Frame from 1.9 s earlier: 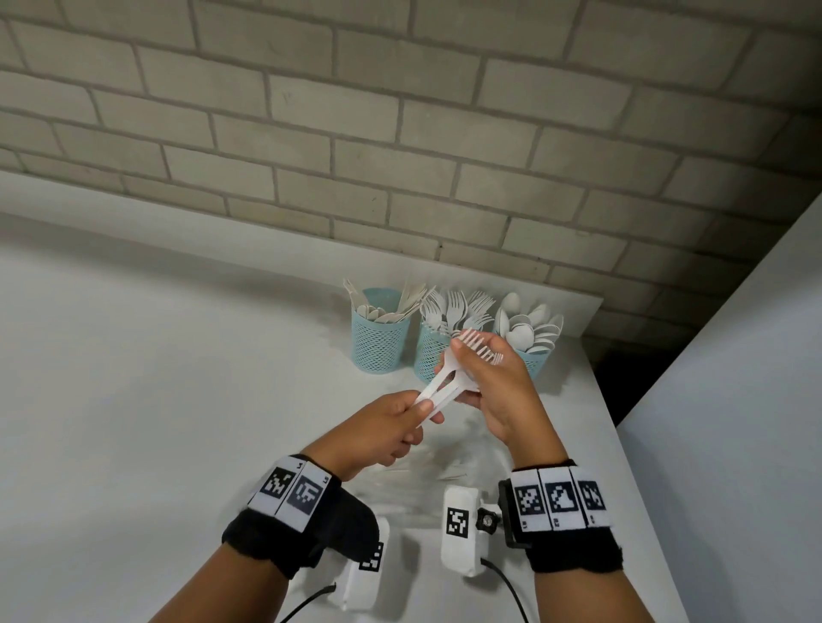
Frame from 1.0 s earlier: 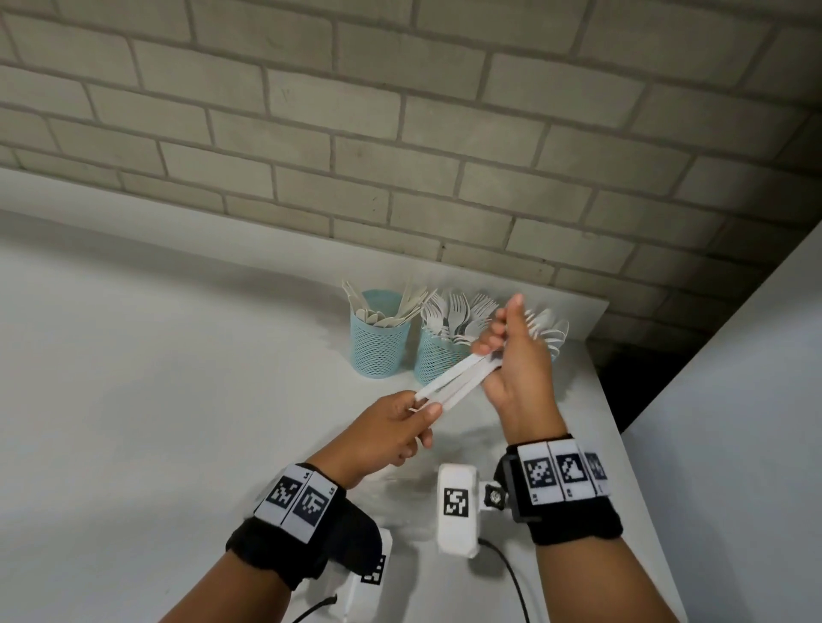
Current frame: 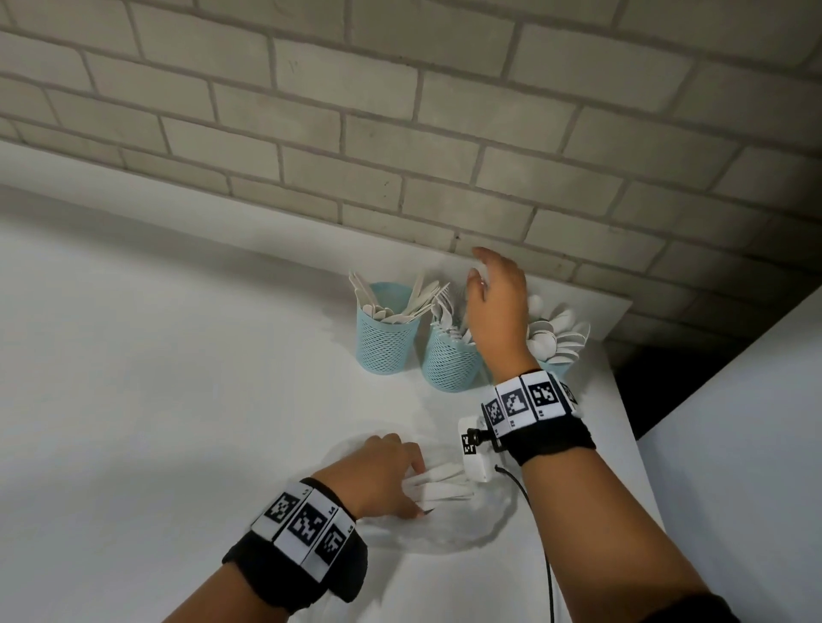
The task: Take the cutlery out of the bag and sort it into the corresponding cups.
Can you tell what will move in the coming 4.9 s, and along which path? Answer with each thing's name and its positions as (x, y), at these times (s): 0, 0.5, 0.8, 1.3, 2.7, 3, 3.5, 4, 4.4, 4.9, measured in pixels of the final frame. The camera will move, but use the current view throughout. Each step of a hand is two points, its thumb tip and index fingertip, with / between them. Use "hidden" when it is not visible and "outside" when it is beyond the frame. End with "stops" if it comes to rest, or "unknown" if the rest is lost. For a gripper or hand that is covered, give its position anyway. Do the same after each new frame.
pair of white plastic knives: hidden hidden hidden hidden (430, 460) (430, 447) (490, 290) (413, 289) hidden hidden
few white plastic knives: hidden hidden hidden hidden (415, 440) (409, 429) (355, 376) (356, 359) (368, 370) (414, 388)
white plastic spoon: hidden hidden hidden hidden (441, 416) (432, 399) (369, 362) (368, 356) (385, 359) (393, 374)
left hand: (424, 509)/(428, 465) (429, 510)/(425, 471) (428, 506)/(414, 479) (426, 495)/(411, 473) (440, 422)/(419, 446) (433, 409)/(426, 436) (379, 370)/(387, 380) (361, 354)/(389, 361) (383, 358)/(397, 358) (427, 397)/(440, 389)
right hand: (477, 272)/(475, 253) (460, 334)/(450, 338) (462, 471)/(471, 484) (496, 489)/(487, 492) (443, 422)/(454, 413) (440, 407)/(442, 414) (530, 257)/(527, 278) (415, 271)/(423, 292) (418, 272)/(422, 259) (417, 378)/(421, 362)

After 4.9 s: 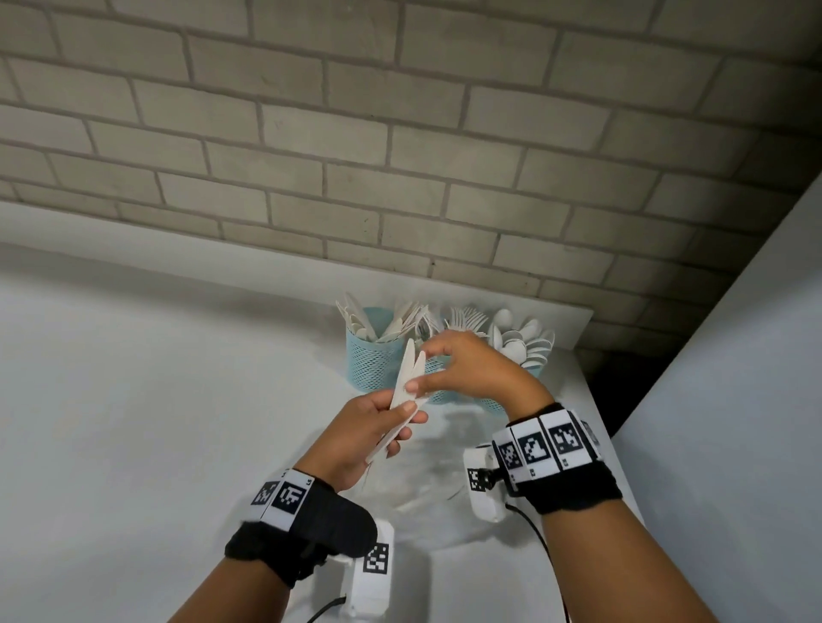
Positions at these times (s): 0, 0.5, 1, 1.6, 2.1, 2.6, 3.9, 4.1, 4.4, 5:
few white plastic knives: (402, 396) (420, 292) hidden hidden hidden hidden hidden hidden hidden hidden
white plastic spoon: (383, 385) (391, 398) (377, 394) (449, 369) (550, 327) hidden hidden hidden hidden hidden
bunch of white plastic forks: hidden hidden hidden hidden hidden hidden hidden (439, 494) (430, 475) (416, 408)
clear plastic bag: (430, 504) (430, 504) (430, 504) (430, 504) (445, 497) (441, 499) (447, 501) (446, 505) (444, 503) (441, 498)
left hand: (414, 402)/(425, 395) (388, 393)/(399, 390) (376, 404)/(382, 387) (430, 410)/(437, 400) (429, 502)/(427, 479) (417, 521)/(417, 483) (420, 506)/(413, 486) (416, 499)/(412, 482) (424, 490)/(410, 490) (431, 395)/(437, 394)
right hand: (404, 386)/(407, 373) (447, 263)/(445, 263) (390, 307)/(394, 312) (473, 335)/(464, 323) (586, 294)/(573, 289) (514, 327)/(514, 317) (469, 486)/(465, 480) (452, 508)/(463, 483) (479, 487)/(466, 471) (463, 506)/(448, 471)

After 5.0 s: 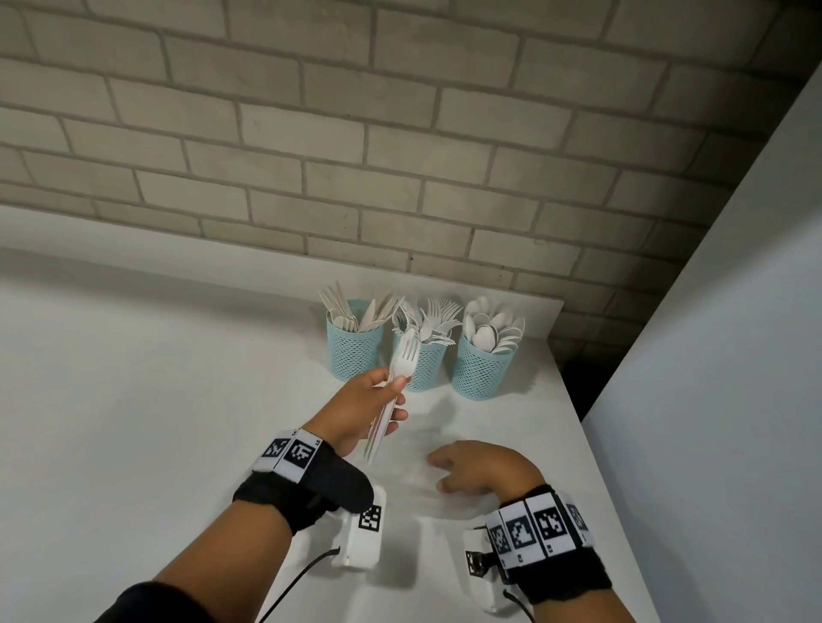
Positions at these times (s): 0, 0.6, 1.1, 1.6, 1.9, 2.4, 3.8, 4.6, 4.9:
bunch of white plastic forks: (393, 390) (406, 387) (417, 389) (478, 267) (437, 317) hidden hidden hidden hidden
white plastic knife: hidden hidden (398, 375) (380, 363) (388, 363) (389, 366) hidden hidden hidden
left hand: (407, 377)/(413, 377) (421, 379)/(430, 383) (418, 375)/(425, 382) (392, 336)/(410, 353) (388, 339)/(415, 348) (392, 342)/(412, 348) (393, 492)/(393, 470) (393, 496)/(390, 471) (387, 481)/(386, 469)
right hand: (439, 483)/(426, 452) (413, 353)/(423, 343) (424, 362)/(421, 346) (503, 242)/(502, 231) (451, 298)/(447, 293) (419, 291)/(421, 275) (412, 329)/(394, 335) (417, 486)/(422, 478) (424, 481)/(427, 475)

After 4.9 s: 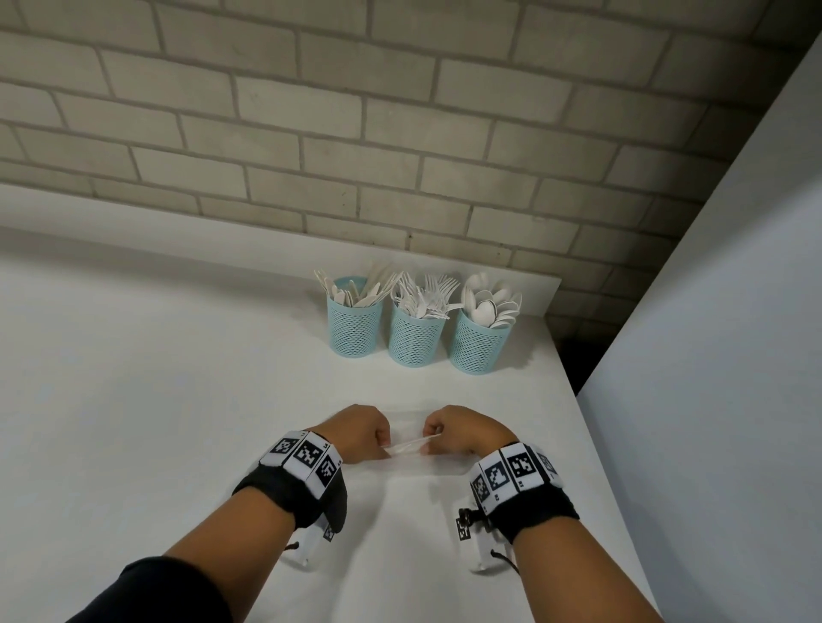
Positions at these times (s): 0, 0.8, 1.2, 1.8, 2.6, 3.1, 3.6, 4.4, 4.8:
white plastic knife: (412, 444) (446, 399) (445, 300) (362, 286) hidden hidden hidden hidden hidden
clear plastic bag: (407, 442) (414, 441) (363, 446) stops
teal mesh knife cup: (353, 325) (353, 325) (353, 325) (353, 325) (344, 324) (345, 325) (340, 326) (343, 320) (337, 315)
large bundle of white knives: (356, 290) (356, 290) (356, 290) (356, 290) (342, 290) (356, 272) (335, 271) (346, 273) (344, 270)
left hand: (387, 449)/(387, 438) (367, 459)/(372, 437) (363, 432)/(368, 386) (352, 393)/(344, 368) (364, 318)/(350, 295) (363, 340)/(349, 305) (367, 329)/(358, 290) (366, 333)/(359, 296) (364, 326)/(364, 295)
right hand: (423, 449)/(425, 444) (482, 379)/(478, 381) (475, 283)/(476, 282) (368, 271)/(366, 273) (307, 299)/(384, 273) (343, 263)/(354, 250) (299, 270)/(366, 229) (327, 257)/(381, 227) (338, 266)/(349, 245)

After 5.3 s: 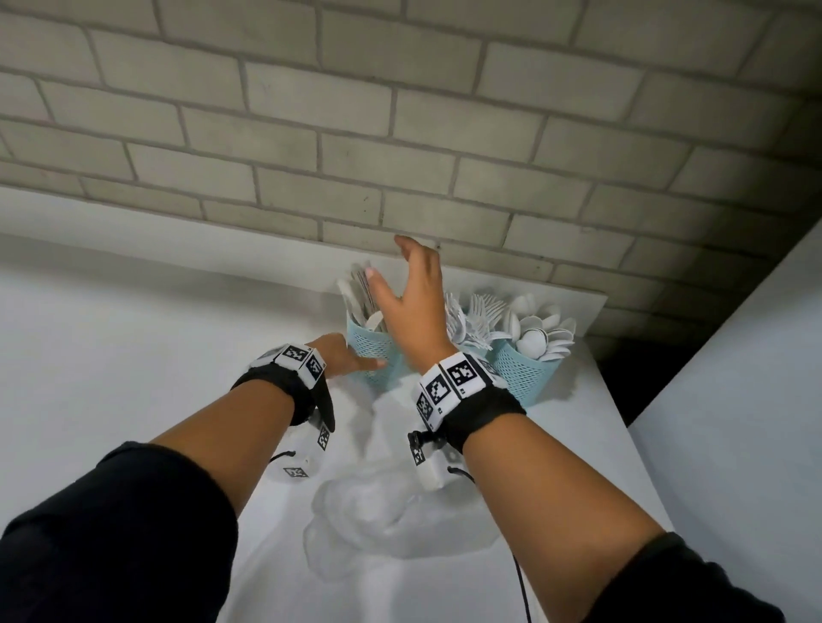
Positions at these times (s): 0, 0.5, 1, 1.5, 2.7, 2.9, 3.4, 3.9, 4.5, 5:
teal mesh fork cup: (473, 358) (454, 359) (457, 377) (451, 390) (448, 394) (444, 396) (450, 393) (451, 390) (450, 379) (451, 379)
large bundle of white forks: (473, 322) (473, 322) (467, 330) (455, 338) (463, 336) (454, 336) (457, 320) (449, 324) (449, 319) (433, 317)
left hand: (384, 366)/(360, 357) (475, 390)/(436, 319) (483, 380)/(457, 330) (466, 396)/(462, 338) (467, 386)/(462, 330) (465, 388)/(458, 334) (464, 394)/(451, 330) (466, 382)/(457, 329) (470, 376)/(445, 313) (468, 374)/(445, 325)
right hand: (371, 267)/(395, 237) (504, 337)/(506, 334) (490, 325)/(490, 339) (489, 324)/(497, 318) (443, 356)/(507, 317) (419, 358)/(499, 299) (441, 307)/(468, 279) (424, 319)/(450, 278) (448, 295)/(450, 282) (413, 316)/(426, 304)

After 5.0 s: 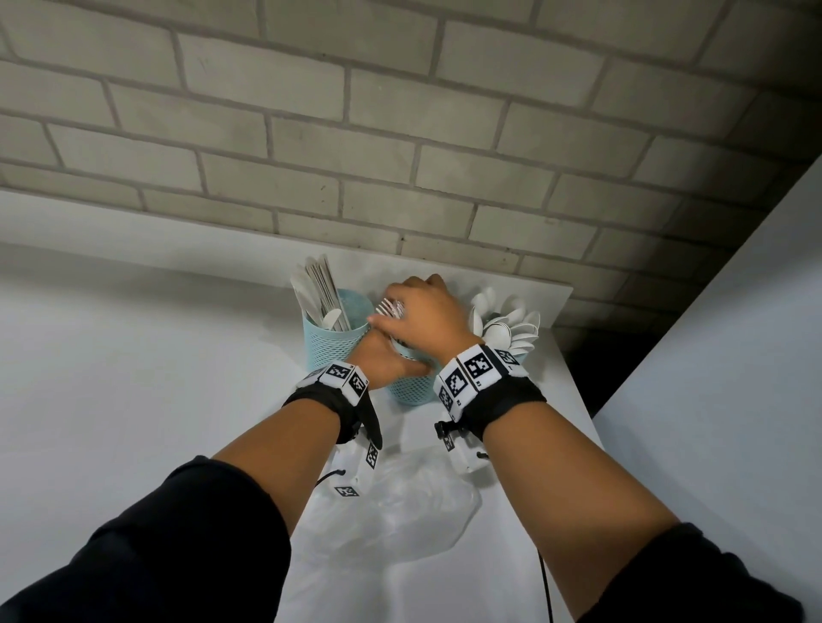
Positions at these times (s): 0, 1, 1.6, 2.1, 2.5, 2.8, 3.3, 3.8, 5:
teal mesh fork cup: (414, 376) (416, 359) stops
teal mesh spoon cup: (516, 361) (496, 380) (510, 397) (510, 400) (512, 389) (510, 387) (508, 383) (503, 380) (503, 374)
large bundle of white forks: (393, 312) (423, 314) stops
large bundle of white spoons: (505, 324) (505, 324) (521, 339) (513, 337) (520, 336) (514, 332) (512, 328) (501, 325) (514, 327)
left hand: (431, 371)/(408, 320) (483, 403)/(461, 396) (529, 393)/(478, 332) (519, 392)/(485, 339) (527, 394)/(485, 337) (523, 393)/(482, 334) (520, 392)/(488, 338) (525, 387)/(492, 342) (507, 385)/(479, 338)
right hand: (371, 312)/(386, 298) (475, 332)/(525, 294) (492, 360)/(540, 311) (487, 336)/(500, 321) (517, 303)/(525, 282) (495, 314)/(509, 303) (500, 309)/(504, 296) (481, 312)/(489, 291) (511, 285)/(518, 269)

